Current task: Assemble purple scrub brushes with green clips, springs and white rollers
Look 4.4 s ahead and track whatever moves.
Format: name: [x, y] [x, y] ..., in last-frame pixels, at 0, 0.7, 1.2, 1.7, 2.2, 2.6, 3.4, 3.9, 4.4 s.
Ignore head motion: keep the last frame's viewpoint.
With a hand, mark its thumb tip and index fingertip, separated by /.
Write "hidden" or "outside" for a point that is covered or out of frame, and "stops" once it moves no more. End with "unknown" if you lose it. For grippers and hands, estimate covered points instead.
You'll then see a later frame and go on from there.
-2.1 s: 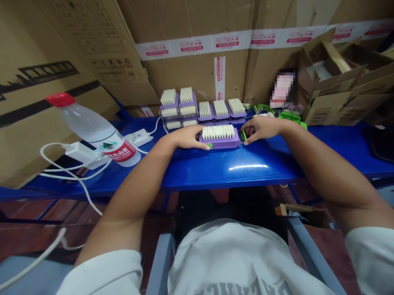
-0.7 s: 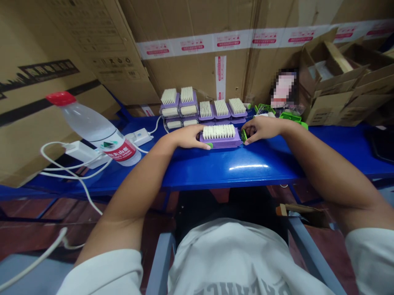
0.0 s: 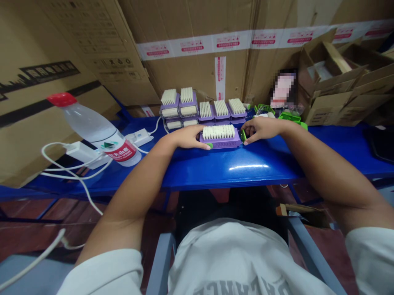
right hand: [242, 146]/[239, 136] [246, 144]/[246, 139] [242, 142]/[247, 139] [242, 143]/[246, 138] [243, 143]/[246, 138] [245, 144]/[249, 141] stops

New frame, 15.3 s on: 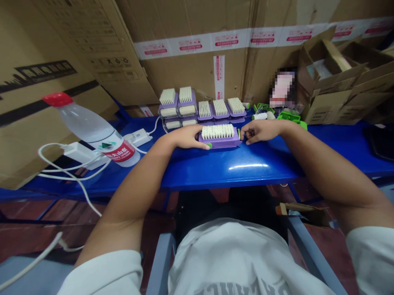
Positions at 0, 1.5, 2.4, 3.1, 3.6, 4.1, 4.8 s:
right hand: [245, 147]/[243, 142] [244, 145]/[235, 133] [245, 147]/[245, 142] stops

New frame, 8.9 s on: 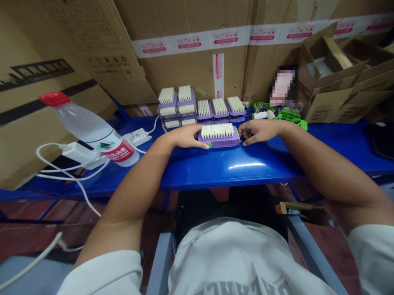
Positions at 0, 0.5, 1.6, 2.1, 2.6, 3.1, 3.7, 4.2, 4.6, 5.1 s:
right hand: [241, 148]/[244, 139] [241, 148]/[244, 140] [241, 144]/[242, 137] [230, 114]/[242, 119] [233, 102]/[242, 120] [231, 105]/[241, 120] [235, 113]/[242, 120] [232, 114]/[240, 120] [233, 112]/[240, 119] [236, 114]/[243, 116]

